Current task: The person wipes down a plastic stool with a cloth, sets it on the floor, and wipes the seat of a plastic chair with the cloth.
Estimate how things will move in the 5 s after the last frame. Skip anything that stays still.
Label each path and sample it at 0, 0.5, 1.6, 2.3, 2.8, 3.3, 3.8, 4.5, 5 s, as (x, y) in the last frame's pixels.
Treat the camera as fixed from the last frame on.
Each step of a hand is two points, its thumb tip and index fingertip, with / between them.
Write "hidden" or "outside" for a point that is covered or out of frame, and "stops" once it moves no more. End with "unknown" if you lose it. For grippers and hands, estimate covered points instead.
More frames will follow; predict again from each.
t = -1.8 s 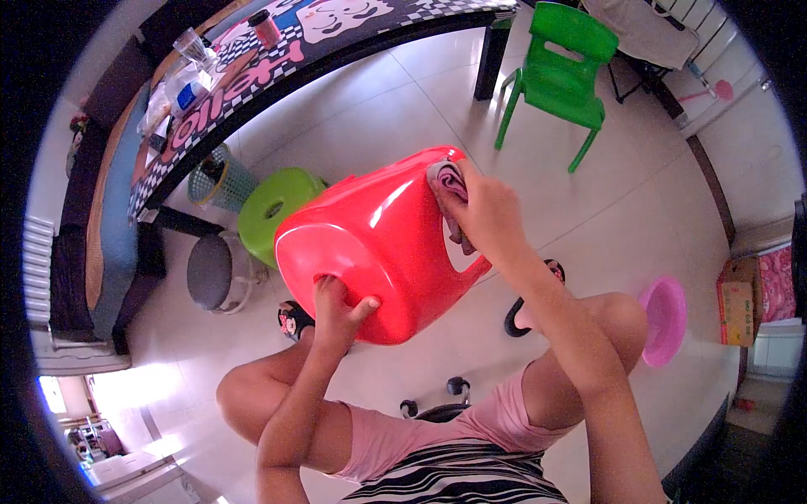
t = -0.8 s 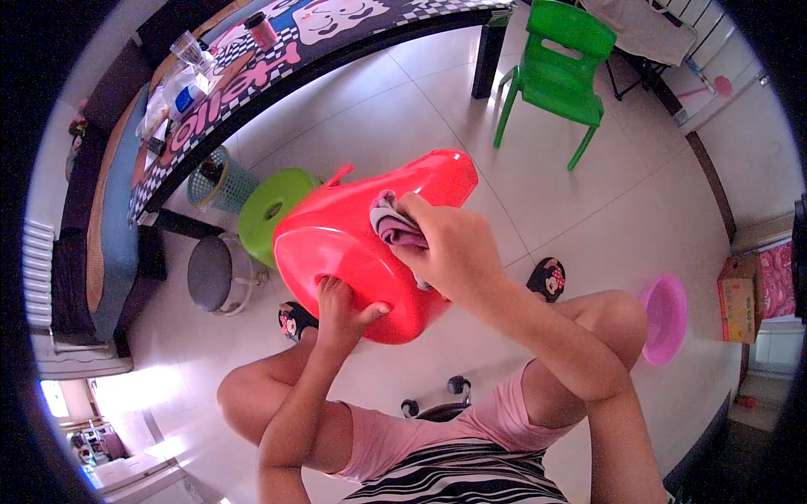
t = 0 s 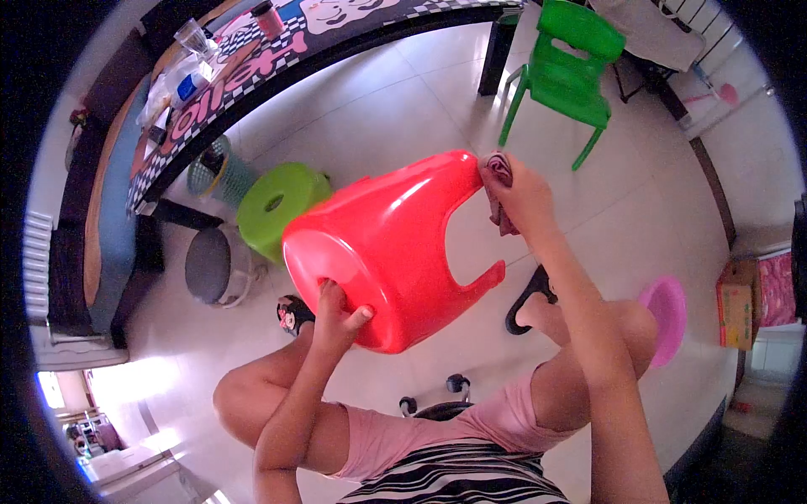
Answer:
red plastic stool: (387, 249) (375, 242) (368, 233) (365, 229) (361, 229) (369, 241) (374, 247) (377, 247) (383, 253)
pink and grey cloth: (499, 189) (490, 182) (397, 245) (386, 254) (395, 240) (477, 190) (503, 189) (434, 252) (479, 226)
left hand: (370, 314)/(359, 281) (367, 313)/(351, 277) (385, 314)/(352, 270) (390, 315)/(355, 271) (392, 319)/(351, 267) (398, 331)/(357, 270) (394, 339)/(362, 280) (398, 341)/(372, 283) (398, 354)/(375, 291)
right hand: (485, 170)/(498, 160) (473, 160)/(487, 157) (388, 263)/(389, 208) (389, 275)/(394, 239) (397, 259)/(404, 220) (459, 179)/(477, 158) (484, 170)/(502, 165) (413, 250)/(421, 235) (460, 214)/(469, 209)

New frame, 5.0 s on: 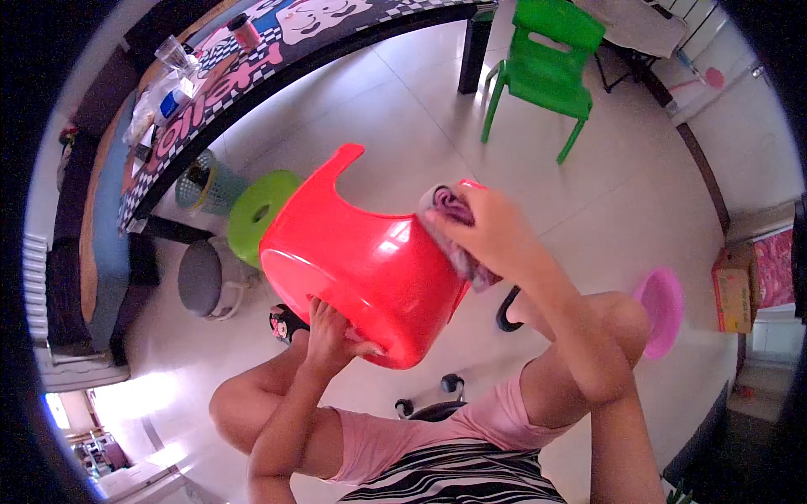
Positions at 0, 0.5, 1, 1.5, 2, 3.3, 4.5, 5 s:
red plastic stool: (363, 258) (375, 260) (369, 244) (367, 244) (360, 242) (393, 214) (356, 225) (353, 230)
pink and grey cloth: (450, 227) (495, 191) (381, 275) (450, 201) (481, 184) (421, 255) (395, 295) (395, 287)
left hand: (384, 358)/(358, 296) (379, 361)/(351, 292) (373, 341)/(346, 282) (359, 332)/(337, 283) (371, 341)/(341, 280) (345, 282)/(358, 272) (291, 273)/(323, 243) (295, 279)/(333, 248)
right hand: (429, 217)/(441, 211) (478, 175)/(492, 171) (378, 290)/(383, 246) (432, 194)/(454, 176) (460, 148)/(466, 175) (395, 244)/(402, 245) (374, 306)/(372, 277) (370, 291)/(372, 269)

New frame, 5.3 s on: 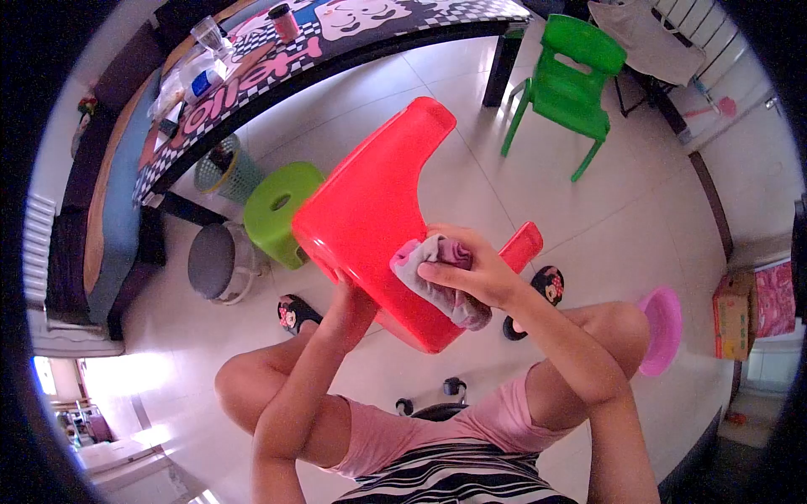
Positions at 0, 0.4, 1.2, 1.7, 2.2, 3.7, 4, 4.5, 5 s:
red plastic stool: (395, 227) (391, 225) (385, 227) (387, 232) (390, 235) (379, 252) (381, 246) stops
pink and grey cloth: (438, 278) (435, 276) (443, 223) (393, 261) (402, 249) (435, 239) (420, 261) (402, 274) (444, 231)
right hand: (420, 273)/(418, 260) (418, 272)/(416, 262) (422, 212)/(435, 202) (389, 278)/(391, 240) (396, 264)/(404, 228) (427, 245)/(435, 221) (408, 277)/(414, 249) (395, 290)/(405, 262) (430, 225)/(444, 218)

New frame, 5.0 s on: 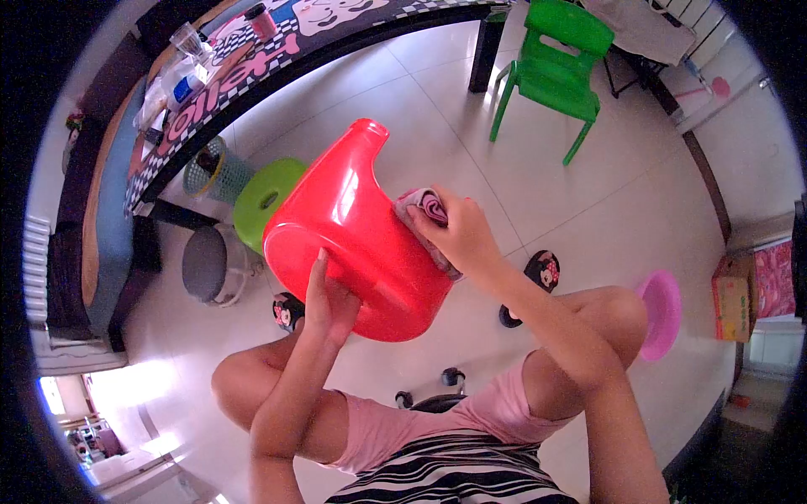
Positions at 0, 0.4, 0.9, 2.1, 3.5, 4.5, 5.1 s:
red plastic stool: (358, 239) (356, 239) (359, 235) (358, 240) (367, 232) (382, 232) (374, 227)
pink and grey cloth: (426, 220) (413, 244) (387, 282) (419, 227) (431, 218) (447, 198) (413, 245)
left hand: (319, 250)/(350, 238) (313, 253)/(344, 240) (298, 249)/(346, 237) (298, 246)/(345, 238) (331, 256)/(370, 250) (337, 265)/(367, 255) (333, 263)/(365, 253)
right hand: (410, 215)/(426, 206) (395, 249)/(407, 232) (383, 298)/(392, 274) (409, 234)/(420, 218) (413, 215)/(423, 197) (432, 185)/(448, 184) (400, 254)/(416, 239)

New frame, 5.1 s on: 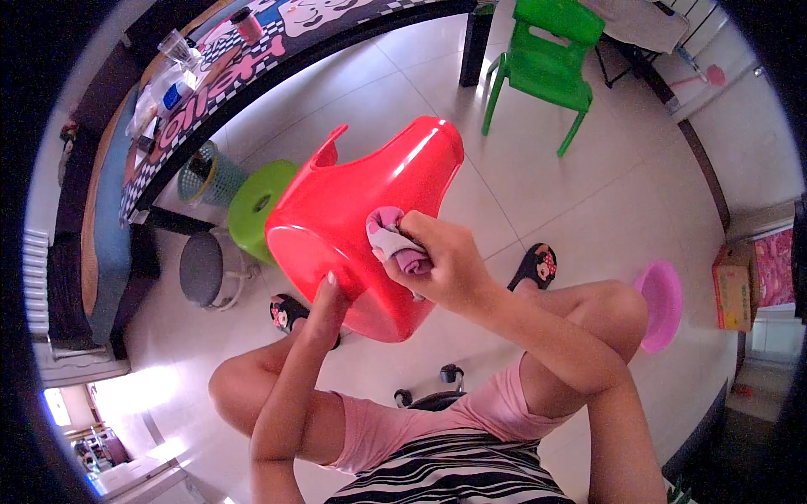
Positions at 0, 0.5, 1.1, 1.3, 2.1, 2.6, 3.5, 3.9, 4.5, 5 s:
red plastic stool: (363, 227) (359, 209) (359, 206) (368, 211) (362, 216) (360, 219) (362, 219) (363, 218) (362, 222) (361, 225)
pink and grey cloth: (398, 246) (391, 269) (393, 269) (384, 274) (487, 151) (477, 154) (376, 255) (397, 219) (489, 158) (472, 167)
left hand: (323, 265)/(356, 253) (327, 276)/(342, 255) (298, 279)/(337, 248) (302, 276)/(336, 243) (307, 276)/(339, 251) (310, 278)/(332, 252) (318, 266)/(339, 246) (324, 272)/(343, 254) unknown
right hand: (386, 255)/(401, 239) (380, 293)/(395, 260) (379, 289)/(396, 266) (375, 290)/(389, 262) (475, 124)/(491, 131) (463, 135)/(476, 133) (371, 280)/(373, 235) (387, 237)/(396, 194) (467, 135)/(490, 129) (453, 146)/(471, 146)

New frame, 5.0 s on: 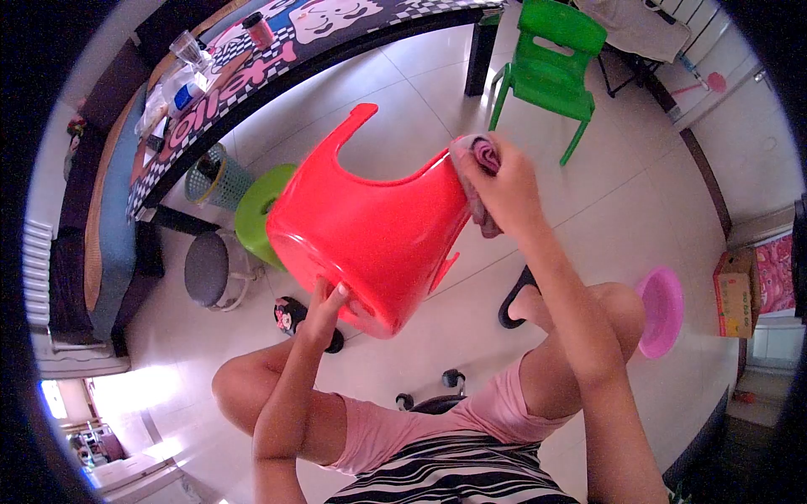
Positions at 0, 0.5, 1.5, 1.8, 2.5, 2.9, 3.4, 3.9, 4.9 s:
pink and grey cloth: (475, 171) (390, 242) (431, 197) (460, 173) (464, 174) (401, 219) (384, 240) (431, 197) (450, 189)
left hand: (342, 280)/(342, 266) (343, 276)/(346, 264) (331, 273)/(338, 261) (317, 272)/(337, 260) (313, 269)/(337, 257) (319, 267)/(341, 258) (321, 265)/(345, 259) (309, 264)/(338, 253) (298, 264)/(332, 249)
right hand: (457, 151)/(475, 152) (371, 253)/(389, 223) (411, 189)/(430, 174) (442, 158)/(463, 150) (445, 162)/(465, 153) (384, 225)/(402, 195) (375, 254)/(387, 226) (413, 191)/(430, 173) (435, 180)/(452, 165)

